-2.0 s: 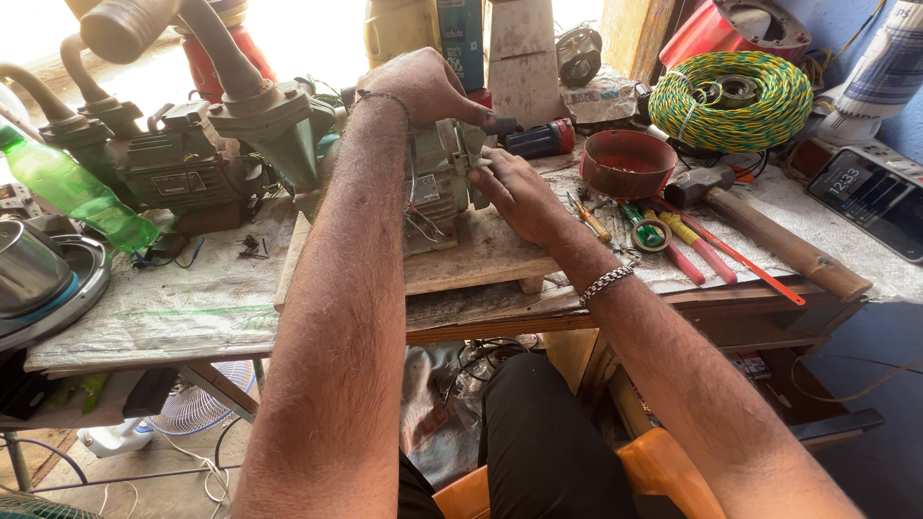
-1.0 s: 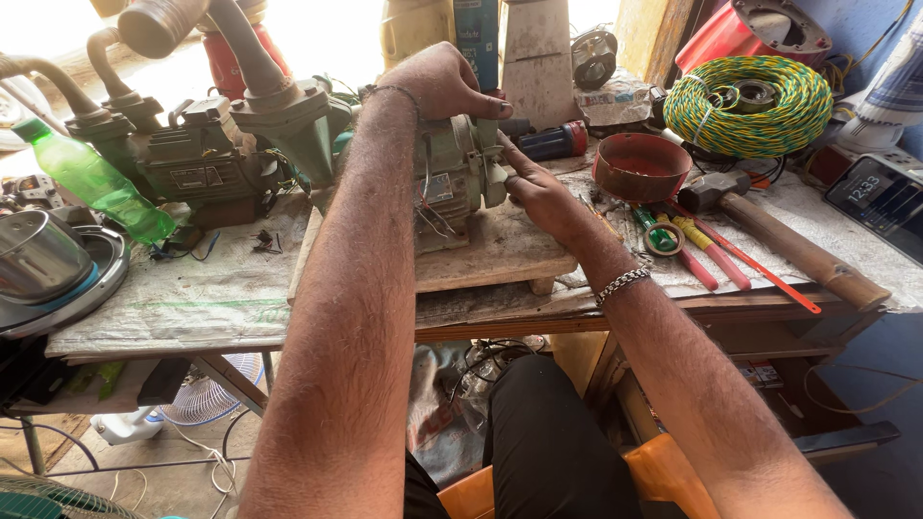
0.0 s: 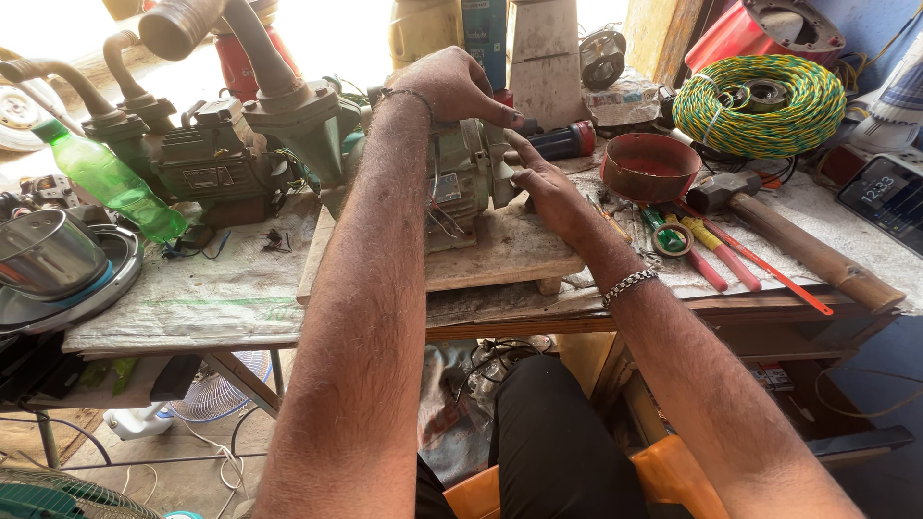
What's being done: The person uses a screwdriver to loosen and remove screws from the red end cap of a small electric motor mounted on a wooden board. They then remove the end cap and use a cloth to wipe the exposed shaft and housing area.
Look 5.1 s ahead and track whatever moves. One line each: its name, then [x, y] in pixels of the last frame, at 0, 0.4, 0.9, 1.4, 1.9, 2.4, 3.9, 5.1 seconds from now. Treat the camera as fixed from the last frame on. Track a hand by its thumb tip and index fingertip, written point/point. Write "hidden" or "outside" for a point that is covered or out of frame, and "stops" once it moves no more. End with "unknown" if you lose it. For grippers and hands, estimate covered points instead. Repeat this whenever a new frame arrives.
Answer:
left hand: [515, 128]/[483, 101] [513, 132]/[480, 105] [514, 131]/[481, 104] [518, 125]/[478, 107] [521, 120]/[474, 112] [521, 121]/[473, 111] [519, 122]/[472, 112] [518, 109]/[472, 109]
right hand: [512, 168]/[504, 125] [512, 157]/[503, 174] [510, 155]/[493, 126] [521, 147]/[504, 149] [536, 136]/[505, 176] [522, 155]/[502, 137] [540, 148]/[508, 136] [517, 162]/[502, 119]

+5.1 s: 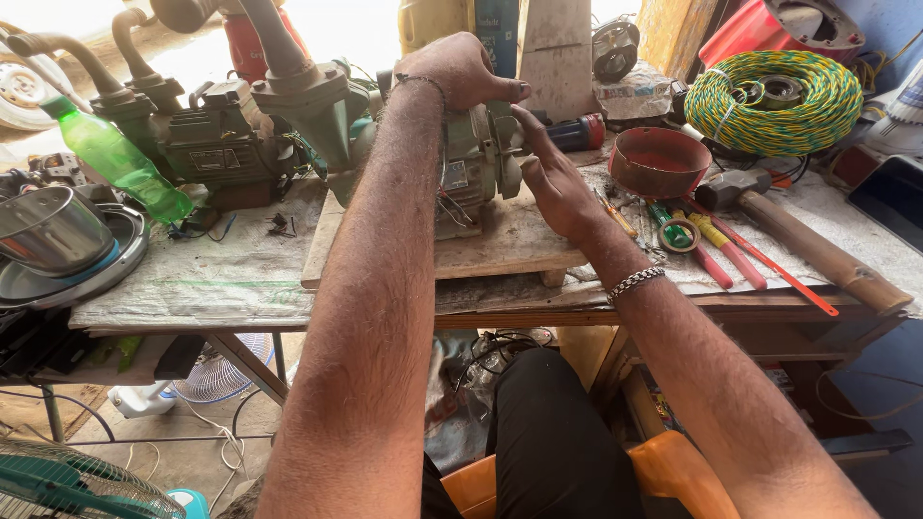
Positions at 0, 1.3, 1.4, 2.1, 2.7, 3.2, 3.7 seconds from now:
left hand: [528, 98]/[482, 97] [525, 103]/[474, 103] [527, 102]/[474, 103] [528, 101]/[481, 98] [527, 101]/[477, 102] [528, 95]/[476, 101] [518, 62]/[489, 86]
right hand: [525, 152]/[511, 108] [543, 127]/[522, 156] [561, 118]/[533, 161] [531, 167]/[519, 113] [544, 125]/[522, 169] [542, 143]/[517, 117] [509, 117]/[502, 152]

